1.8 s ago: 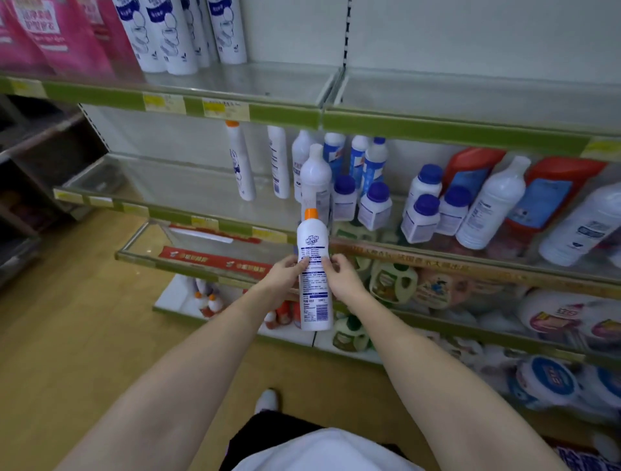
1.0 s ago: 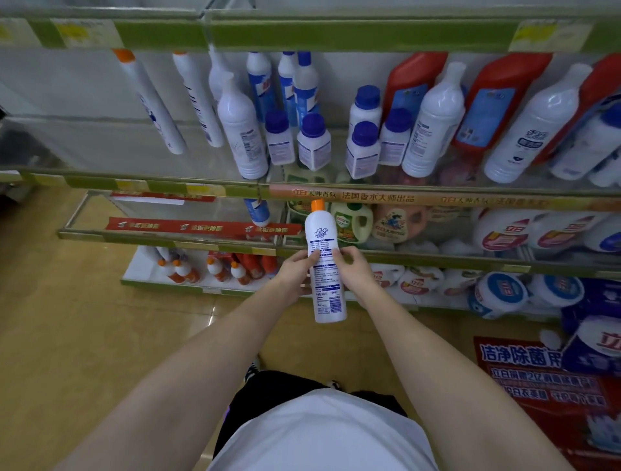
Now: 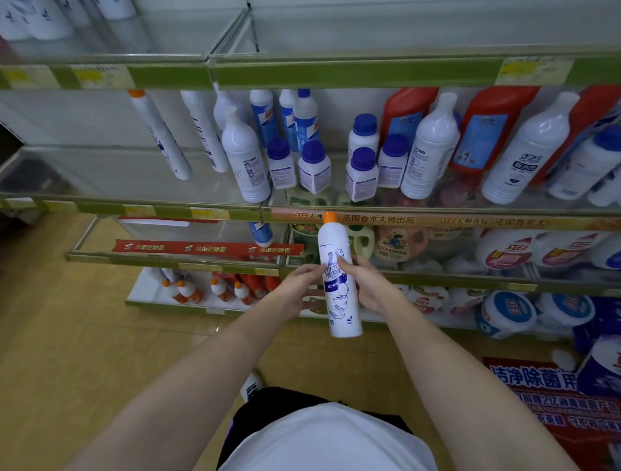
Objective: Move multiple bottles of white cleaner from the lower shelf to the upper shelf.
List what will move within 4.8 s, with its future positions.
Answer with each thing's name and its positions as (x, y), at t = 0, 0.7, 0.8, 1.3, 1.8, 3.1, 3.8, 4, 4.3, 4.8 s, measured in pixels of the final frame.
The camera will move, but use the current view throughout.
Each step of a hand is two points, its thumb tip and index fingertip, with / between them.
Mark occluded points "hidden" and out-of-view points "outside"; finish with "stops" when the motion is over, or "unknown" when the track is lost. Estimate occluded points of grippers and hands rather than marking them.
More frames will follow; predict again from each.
white cleaner bottle with orange cap: (339, 278) (327, 291) (326, 291) (320, 272) (223, 123) outside outside outside outside outside
left hand: (330, 266)/(328, 273) (327, 266)/(321, 277) (327, 267)/(321, 276) (320, 249)/(313, 259) (208, 100)/(219, 109) outside outside outside (68, 6)/outside (75, 46)/(75, 53)
right hand: (333, 261)/(338, 262) (332, 263)/(333, 264) (333, 263)/(334, 263) (326, 243)/(327, 242) (220, 86)/(222, 84) outside outside outside outside (108, 33)/(99, 29)

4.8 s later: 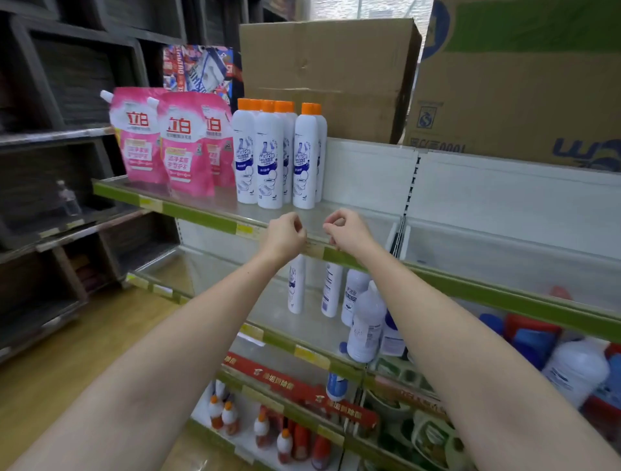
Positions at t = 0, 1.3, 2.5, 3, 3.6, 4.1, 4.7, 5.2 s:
white cleaner bottle with orange cap: (296, 279) (296, 279) (307, 309) (352, 402) (409, 457) (407, 459) (339, 391) (253, 236)
left hand: (301, 229)/(300, 232) (276, 291)/(278, 288) (300, 333)/(301, 308) (354, 422)/(342, 388) outside/(395, 434) outside/(390, 435) (357, 423)/(330, 381) (264, 268)/(242, 235)
right hand: (326, 227)/(326, 226) (295, 294)/(304, 288) (306, 319)/(313, 305) (358, 392)/(360, 387) (419, 440)/(416, 438) (416, 445)/(416, 442) (342, 380)/(346, 369) (250, 233)/(257, 230)

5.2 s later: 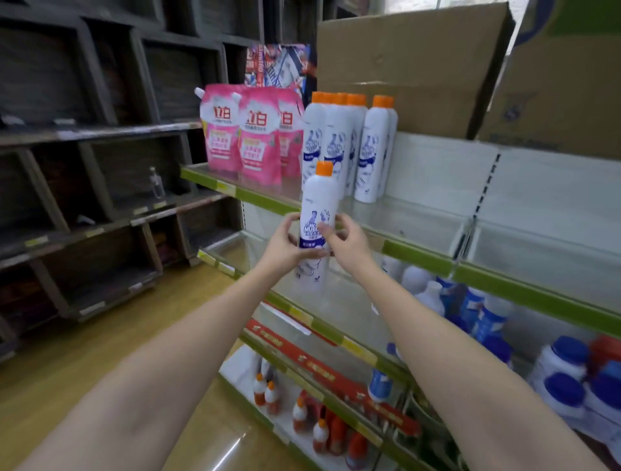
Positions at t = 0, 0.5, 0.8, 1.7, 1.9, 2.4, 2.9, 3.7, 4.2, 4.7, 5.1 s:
white cleaner bottle with orange cap: (316, 225) (363, 154) (371, 161) (372, 158) (369, 157) (363, 172) stops
white cleaner bottle with orange cap: (390, 272) (390, 272) (390, 272) (390, 272) (390, 272) (390, 272) (390, 272) (382, 285) (381, 286) (368, 295) (379, 319)
left hand: (325, 256)/(307, 223) (357, 174)/(351, 141) (362, 177)/(358, 154) (356, 184)/(352, 176) (349, 183)/(346, 180) (329, 229)/(327, 235) (354, 295)/(355, 298) (367, 289)/(373, 281) (369, 295)/(375, 284) (360, 312)/(363, 299) (374, 337)/(373, 317)
right hand: (316, 221)/(321, 219) (364, 145)/(374, 145) (371, 152)/(379, 156) (374, 164)/(381, 169) (375, 178)/(376, 182) (357, 227)/(359, 229) (387, 310)/(386, 312) (380, 302)/(393, 292) (372, 301)/(384, 295) (367, 297)/(368, 306) (383, 319)/(383, 321)

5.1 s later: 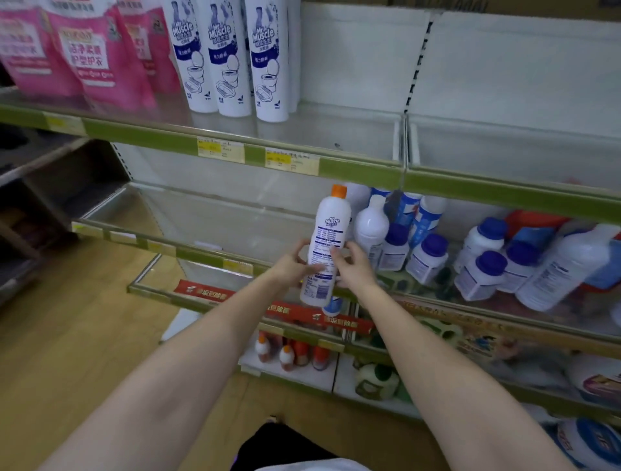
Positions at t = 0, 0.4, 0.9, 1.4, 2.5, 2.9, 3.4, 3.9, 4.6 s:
white cleaner bottle with orange cap: (326, 248) (350, 312) (398, 342) (411, 346) (419, 351) (420, 357) (421, 348) (417, 346) (366, 304)
left hand: (324, 267)/(318, 246) (355, 327)/(340, 305) (395, 343)/(390, 333) (404, 347)/(397, 334) (423, 353)/(405, 340) (420, 368)/(394, 361) (426, 386)/(411, 372) (425, 380)/(404, 364) (378, 345)/(362, 318)
right hand: (330, 247)/(330, 248) (358, 290)/(359, 291) (408, 318)/(408, 321) (423, 323)/(418, 324) (403, 317)/(414, 333) (414, 328)/(408, 334) (417, 309)/(407, 320) (420, 304)/(411, 316) (366, 260)/(357, 267)

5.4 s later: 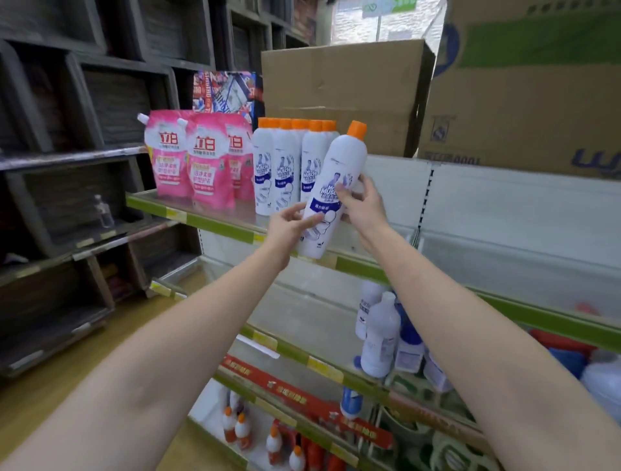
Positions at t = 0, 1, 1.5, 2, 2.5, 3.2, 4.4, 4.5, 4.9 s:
white cleaner bottle with orange cap: (332, 192) (356, 174) (354, 170) (352, 183) stops
left hand: (323, 221)/(315, 210) (349, 206)/(344, 194) (346, 217)/(348, 202) (347, 221)/(351, 215) (408, 238)/(399, 245) (444, 343)/(437, 347) outside outside outside
right hand: (331, 184)/(343, 178) (357, 168)/(365, 158) (353, 168)/(365, 161) (375, 207)/(376, 207) (431, 247)/(429, 246) (503, 358)/(499, 354) outside outside outside

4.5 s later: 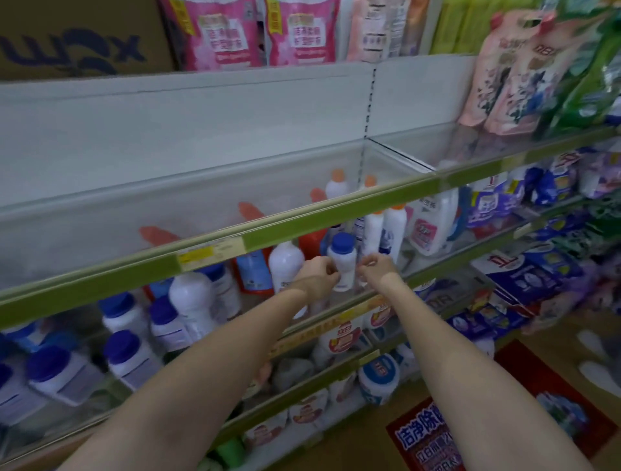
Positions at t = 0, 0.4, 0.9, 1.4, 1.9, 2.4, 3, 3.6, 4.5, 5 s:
white cleaner bottle with orange cap: (392, 236) (392, 236) (386, 244) (393, 255) (322, 328) (223, 422) (151, 445) (139, 463) (115, 469) outside
left hand: (336, 274)/(334, 279) (383, 260)/(382, 262) (378, 262)/(377, 260) (374, 279)/(371, 270) (314, 377)/(315, 337) outside/(208, 457) outside outside outside/(127, 465) outside
right hand: (359, 271)/(359, 270) (393, 252)/(402, 248) (385, 247)/(393, 239) (393, 265)/(402, 251) (319, 349)/(323, 327) (211, 409)/(221, 409) (121, 435)/(139, 432) (99, 450)/(134, 451) outside/(110, 401) outside/(52, 406)

